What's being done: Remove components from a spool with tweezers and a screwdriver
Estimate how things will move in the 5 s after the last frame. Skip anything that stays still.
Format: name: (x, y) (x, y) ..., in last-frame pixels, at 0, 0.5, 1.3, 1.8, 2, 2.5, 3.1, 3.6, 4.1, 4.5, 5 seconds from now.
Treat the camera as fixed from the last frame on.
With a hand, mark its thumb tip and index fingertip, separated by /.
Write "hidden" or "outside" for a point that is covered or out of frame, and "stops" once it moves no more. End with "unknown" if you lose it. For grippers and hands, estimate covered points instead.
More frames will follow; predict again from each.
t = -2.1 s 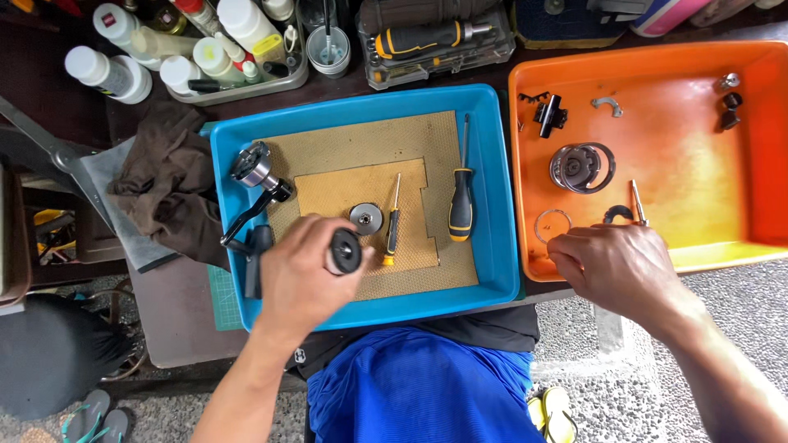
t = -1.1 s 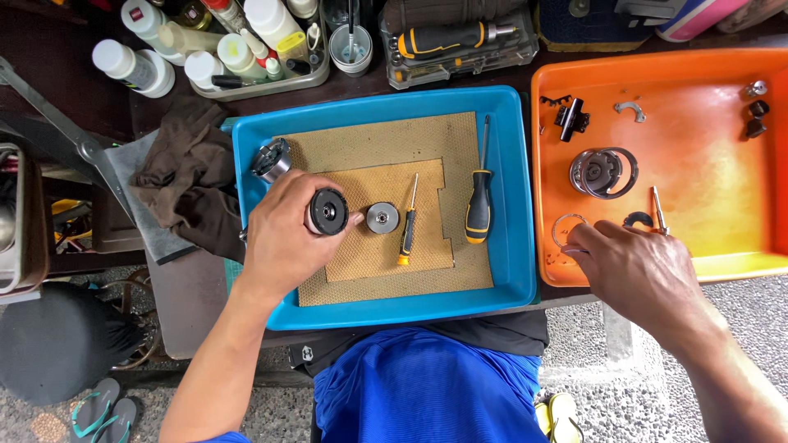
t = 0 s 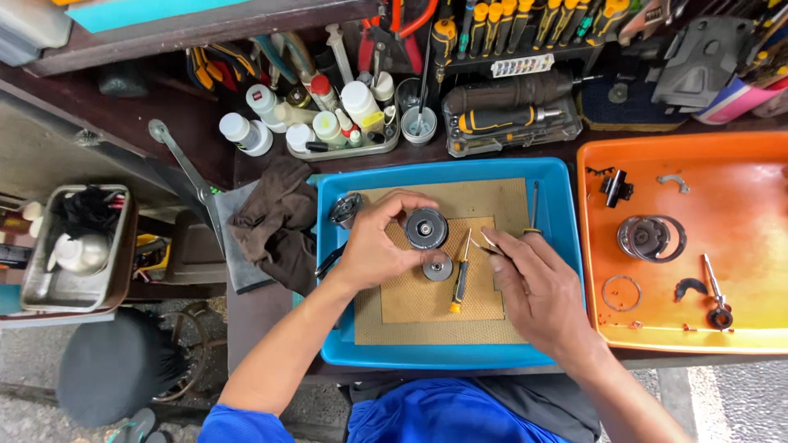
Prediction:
black reel spool: (425, 229) (411, 237) (413, 238) (416, 243) (417, 245) (418, 246) (410, 238) (411, 244) (411, 246) (409, 246) (411, 231)
black tweezers: (488, 245) (447, 253) (449, 253) (446, 256) (444, 257) (428, 247) (475, 251) (448, 244) (451, 244) (445, 248) (496, 250)
left hand: (447, 258)/(434, 206) (429, 254)/(422, 214) (429, 257)/(421, 217) (430, 260)/(420, 224) (432, 259)/(419, 226) (439, 262)/(416, 229) (428, 244)/(407, 218) (433, 253)/(402, 229) (426, 243)/(405, 228) (423, 241)/(402, 228) (442, 247)/(414, 207)
right hand: (496, 254)/(485, 237) (436, 249)/(438, 239) (438, 249)/(440, 240) (439, 253)/(437, 248) (436, 257)/(433, 250) (434, 256)/(431, 248) (467, 245)/(466, 242) (446, 256)/(438, 247) (448, 254)/(440, 247) (443, 258)/(435, 252) (489, 255)/(492, 234)

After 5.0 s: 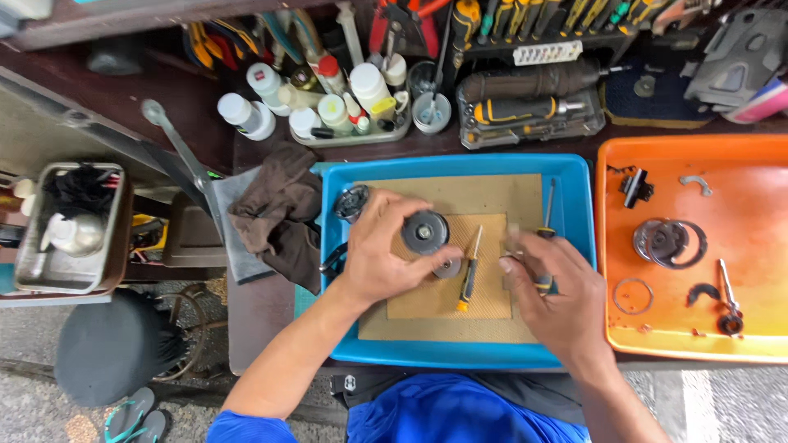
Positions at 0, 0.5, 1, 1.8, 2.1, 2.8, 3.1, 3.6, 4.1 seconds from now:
black reel spool: (425, 231) (415, 217) (410, 227) (424, 233) (420, 232) (431, 241) (435, 240) (439, 231) (437, 201)
black tweezers: (515, 255) (490, 296) stops
large black and yellow screwdriver: (545, 237) (543, 248) (491, 284) (503, 283) (506, 291) (479, 285) (478, 280) (541, 233) (521, 226)
left hand: (457, 250)/(429, 207) (408, 205)/(430, 191) (400, 210)/(429, 212) (422, 215)/(420, 243) (414, 202)/(425, 229) (435, 212)/(424, 239) (439, 216)/(433, 244) (477, 243)/(444, 220) (463, 223)/(449, 186)
right hand: (505, 259)/(510, 237) (522, 268)/(556, 236) (487, 294)/(490, 269) (497, 289)/(499, 270) (500, 294)/(505, 275) (478, 299)/(487, 284) (480, 294)/(485, 282) (540, 269)/(546, 234) (504, 251)/(520, 225)

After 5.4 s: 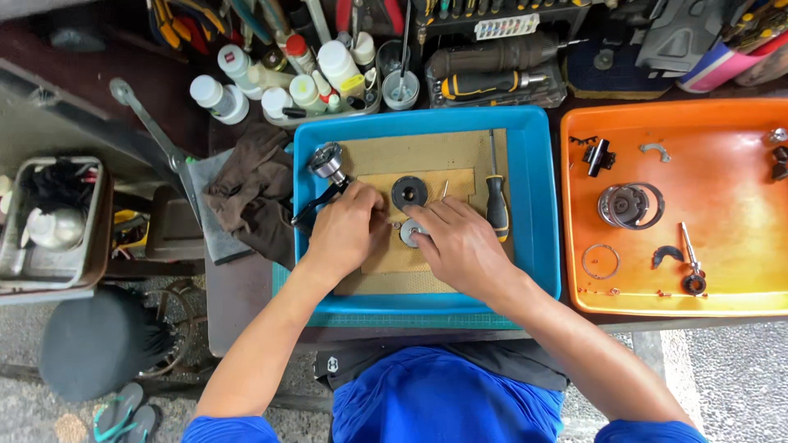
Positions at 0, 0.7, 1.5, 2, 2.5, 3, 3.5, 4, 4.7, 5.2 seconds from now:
black tweezers: (464, 265) (464, 265) (464, 265) (464, 265) (464, 265) (464, 265) (468, 231) (447, 233) (487, 249) (487, 249)
small black and yellow screwdriver: (445, 192) (445, 192) (445, 192) (445, 192) (445, 192) (445, 192) (445, 192) (445, 192) (455, 233) (464, 243)
round silver metal disc: (412, 233) (412, 233) (412, 233) (412, 233) (412, 233) (423, 238) (410, 244) (412, 244) (407, 244) (389, 239)
round metal reel frame: (630, 206) (630, 206) (630, 206) (630, 206) (602, 181) (584, 179) stops
small metal bearing: (395, 224) hidden hidden (623, 278) stops
left hand: (381, 220)/(378, 209) (377, 233)/(383, 214) (393, 237)/(391, 214) (399, 239)/(394, 218) (401, 248)/(388, 232) (428, 256)/(415, 223) (410, 257)/(402, 227) (414, 259)/(395, 237) (407, 255)/(389, 237) (383, 240)/(355, 261)
right hand: (415, 232)/(409, 215) (406, 244)/(400, 245) (544, 256)/(541, 263) (645, 255)/(663, 248) (587, 206)/(626, 159) (463, 255)/(461, 242) (476, 251)/(465, 222) (431, 254)/(414, 239) (438, 260)/(451, 249) (479, 256)/(465, 240)

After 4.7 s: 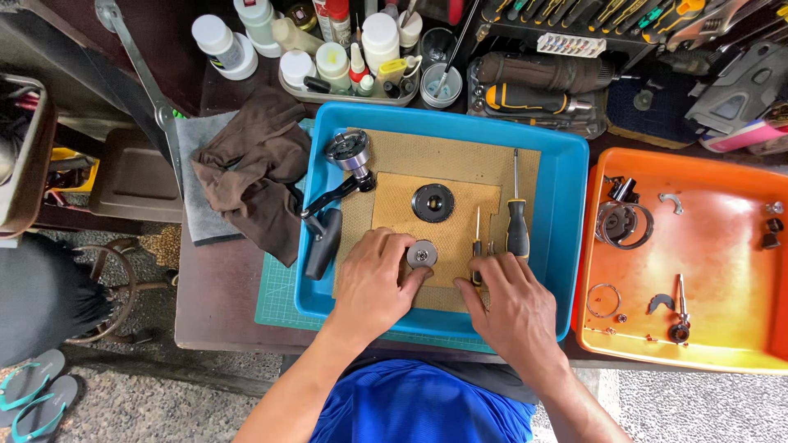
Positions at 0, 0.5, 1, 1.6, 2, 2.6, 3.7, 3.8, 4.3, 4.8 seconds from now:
small black and yellow screwdriver: (477, 252) (482, 263) (479, 277) (647, 33) (629, 10) hidden hidden hidden hidden hidden
small black and yellow screwdriver: hidden hidden hidden hidden hidden hidden (575, 144) (541, 221) (487, 289) (483, 284)
left hand: (426, 270)/(412, 248) (424, 261)/(385, 277) (435, 271)/(419, 278) (458, 250)/(459, 222) (470, 160)/(477, 135) (446, 147)/(452, 126) (431, 266)/(411, 191) (423, 275)/(409, 225) (430, 272)/(425, 244) (431, 274)/(422, 248)
right hand: (459, 280)/(474, 271) (502, 283)/(490, 264) (486, 290)/(483, 276) (657, 18)/(676, 25) outside outside (602, 149)/(585, 134) (539, 225)/(548, 212) (481, 291)/(482, 281) (482, 284)/(479, 279)

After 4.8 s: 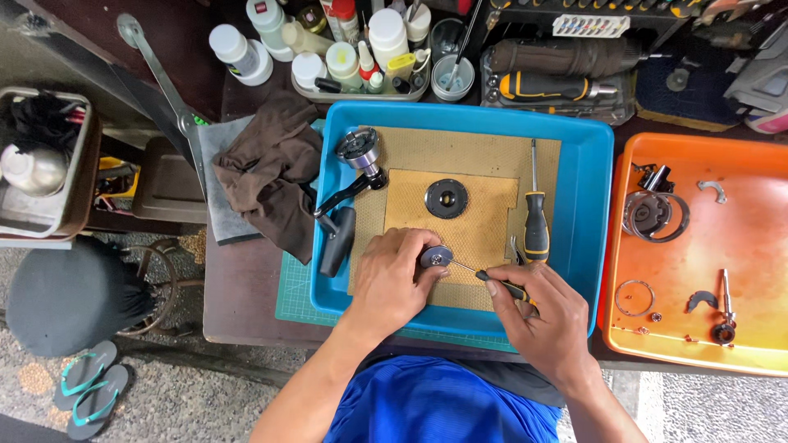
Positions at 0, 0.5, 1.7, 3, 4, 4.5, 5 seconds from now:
small black and yellow screwdriver: (496, 282) (503, 282) (451, 275) (482, 283) (480, 285) (479, 286) (477, 280)
left hand: (444, 272)/(434, 245) (445, 271)/(431, 243) (443, 267)/(429, 245) (443, 272)/(423, 251) (443, 274)/(417, 251) (437, 267)/(423, 250) (446, 266)/(421, 246)
right hand: (495, 282)/(492, 277) (496, 279)/(493, 275) (450, 301)/(459, 277) (473, 284)/(469, 271) (457, 266)/(457, 270) (460, 284)/(462, 281) (458, 279)/(459, 269)

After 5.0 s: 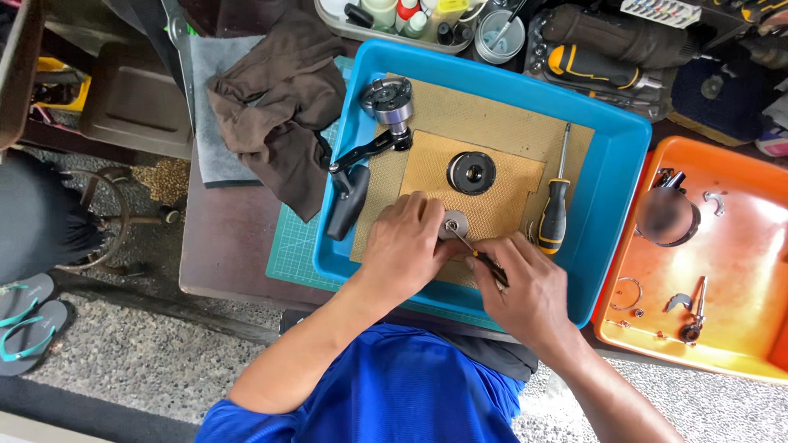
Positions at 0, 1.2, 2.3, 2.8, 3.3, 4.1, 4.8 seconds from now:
small black and yellow screwdriver: (484, 260) (468, 237) (505, 222) (522, 245) (540, 269) (540, 269) (529, 256)
round silver metal disc: (453, 225) (453, 230) (456, 235) (461, 237) (502, 248) (501, 246) (467, 236)
left hand: (461, 243)/(437, 219) (457, 251)/(440, 218) (461, 259)/(460, 209) (467, 257)/(467, 219) (497, 261)/(508, 233) (497, 259)/(507, 233) (467, 252)/(472, 218)
right hand: (473, 258)/(476, 248) (475, 246)/(480, 250) (494, 243)/(497, 232) (490, 239)/(493, 243) (680, 288)/(683, 287) (654, 290)/(650, 291) (533, 248)/(532, 248)

